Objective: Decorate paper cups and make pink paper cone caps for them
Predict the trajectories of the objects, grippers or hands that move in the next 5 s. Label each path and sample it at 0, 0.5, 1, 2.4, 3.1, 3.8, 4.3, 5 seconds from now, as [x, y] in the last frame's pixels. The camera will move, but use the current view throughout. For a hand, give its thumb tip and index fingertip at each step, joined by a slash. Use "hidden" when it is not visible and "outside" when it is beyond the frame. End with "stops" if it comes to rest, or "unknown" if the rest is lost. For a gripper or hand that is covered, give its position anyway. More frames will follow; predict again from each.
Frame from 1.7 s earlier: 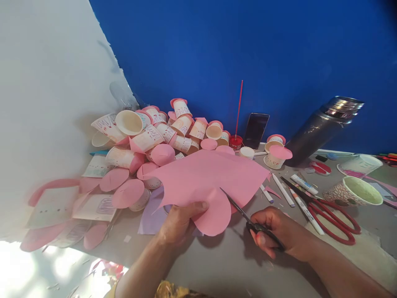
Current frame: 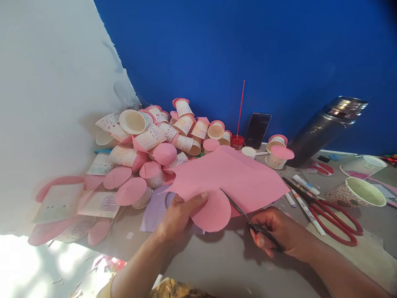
pink paper sheet: [228, 178] [231, 183] [234, 186] [218, 181] stops
pink paper circle: [212, 210] [211, 209] [212, 212] [206, 204] [210, 208] stops
left hand: [210, 191]/[208, 180] [212, 189]/[210, 183] [214, 193]/[213, 187] [211, 186]/[212, 181] [214, 190]/[212, 184] stops
right hand: [248, 242]/[261, 245] [250, 246]/[259, 248] [250, 245]/[258, 244] [260, 238]/[257, 252] [253, 238]/[256, 251] [254, 238]/[256, 251] [255, 238]/[257, 252] [257, 239]/[258, 253]

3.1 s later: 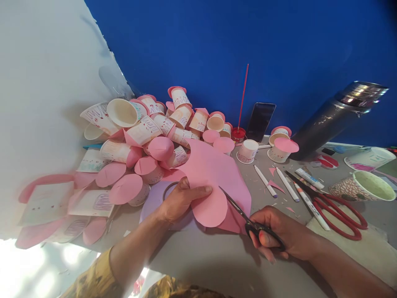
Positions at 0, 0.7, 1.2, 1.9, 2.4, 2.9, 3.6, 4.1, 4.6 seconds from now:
pink paper circle: [210, 206] [210, 206] [210, 207] [210, 208] [208, 209] [208, 212] [206, 214] [204, 215] [204, 218]
left hand: [214, 188]/[212, 180] [213, 189]/[211, 181] [212, 190]/[211, 181] [213, 191]/[210, 182] [212, 191]/[210, 182] [214, 194]/[212, 182] [214, 198]/[212, 187] [214, 199]/[212, 188] [215, 203]/[214, 197]
right hand: [258, 238]/[259, 249] [258, 239]/[258, 249] [260, 240]/[259, 250] [262, 241]/[261, 251] [259, 242]/[261, 251] [255, 244]/[258, 250] [251, 246]/[255, 251] [250, 247]/[256, 251] [247, 245]/[255, 249]

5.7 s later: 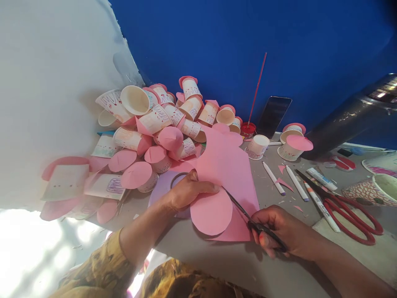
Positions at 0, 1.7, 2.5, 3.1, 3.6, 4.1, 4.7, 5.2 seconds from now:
pink paper sheet: [230, 174] [227, 175] [232, 176] [232, 176] [232, 180] [232, 184] [238, 181] [239, 186]
pink paper circle: [212, 210] [213, 211] [212, 211] [211, 212] [210, 212] [209, 213] [213, 195] [213, 199]
right hand: [252, 241]/[261, 244] [257, 244]/[265, 247] [253, 244]/[262, 245] [253, 247]/[263, 249] [252, 247]/[265, 250] [252, 246]/[264, 253] [250, 232]/[260, 238] [255, 232]/[258, 240]

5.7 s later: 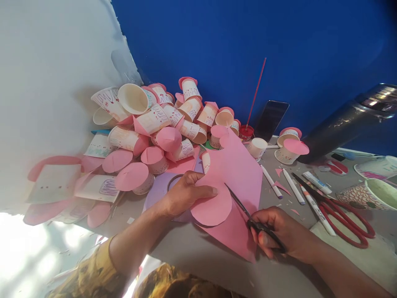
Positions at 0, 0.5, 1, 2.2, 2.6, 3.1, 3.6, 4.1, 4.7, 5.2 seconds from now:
black-handled scissors: [251, 219] [251, 219] [251, 221] [251, 224] [251, 224] [251, 224] [251, 225] [252, 227] stops
pink paper sheet: [239, 189] [238, 189] hidden [241, 196] [241, 199] [241, 201] [241, 203] [240, 204] stops
pink paper circle: [211, 202] [211, 203] hidden [209, 210] [208, 211] [209, 213] [207, 213] [205, 214] stops
right hand: [256, 238]/[258, 246] [252, 242]/[258, 247] [255, 243]/[261, 248] [254, 249]/[260, 251] [253, 251]/[260, 251] [254, 253]/[261, 253] [254, 251]/[261, 253] [252, 255]/[260, 256] [255, 249]/[259, 253] [257, 253]/[258, 256]

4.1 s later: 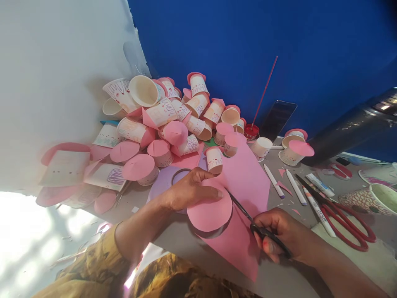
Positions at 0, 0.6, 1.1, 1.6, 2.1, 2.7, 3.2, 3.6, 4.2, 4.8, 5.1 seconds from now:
pink paper sheet: [244, 199] [245, 200] [245, 200] [246, 204] [244, 206] [257, 215] [258, 213] [259, 216] [259, 217] [259, 219] [261, 213]
pink paper circle: [210, 206] [210, 207] [209, 208] [209, 210] [205, 212] [213, 214] [215, 211] [214, 214] [212, 214] [211, 216] [215, 207]
left hand: [228, 197]/[219, 199] [229, 197]/[221, 198] [227, 199]/[224, 202] [226, 203]/[225, 203] [226, 205]/[221, 207] [235, 209]/[226, 205] [232, 200]/[213, 200] [231, 201]/[206, 195] [230, 202]/[204, 194] [231, 204]/[202, 193] [226, 189]/[210, 192]
right hand: [253, 249]/[260, 250] [257, 242]/[259, 248] [259, 246]/[258, 250] [258, 248]/[261, 250] [269, 260]/[265, 256] [272, 258]/[267, 250] [275, 258]/[267, 253] [269, 260]/[266, 253] [273, 260]/[266, 254] [267, 262]/[264, 257] [275, 258]/[264, 252]

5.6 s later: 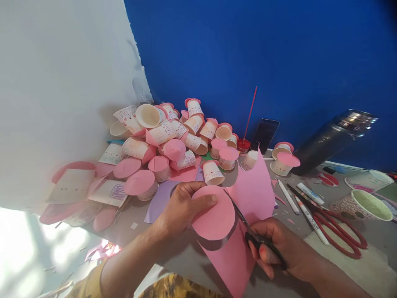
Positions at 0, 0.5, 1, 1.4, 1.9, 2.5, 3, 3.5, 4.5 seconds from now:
black-handled scissors: [249, 230] [252, 231] [252, 231] [251, 233] [251, 234] [250, 234] [250, 235] [250, 232] [281, 188]
pink paper sheet: [246, 217] [249, 217] [249, 218] [249, 219] [235, 231] stops
pink paper circle: [213, 213] [214, 216] [212, 216] [210, 217] [209, 220] [207, 222] [207, 222] [206, 222] [247, 196]
left hand: [221, 197]/[213, 204] [223, 201]/[216, 205] [223, 200]/[217, 205] [222, 202]/[213, 207] [223, 206]/[209, 210] [224, 212]/[203, 210] [222, 211]/[203, 210] [222, 213]/[204, 211] [210, 170]/[207, 173]
right hand: [259, 252]/[256, 258] [261, 259]/[259, 260] [262, 258]/[260, 261] [263, 261]/[260, 262] [264, 263]/[260, 265] [258, 266]/[259, 266] [251, 265]/[259, 265] [250, 258]/[260, 261] [259, 198]/[263, 194]

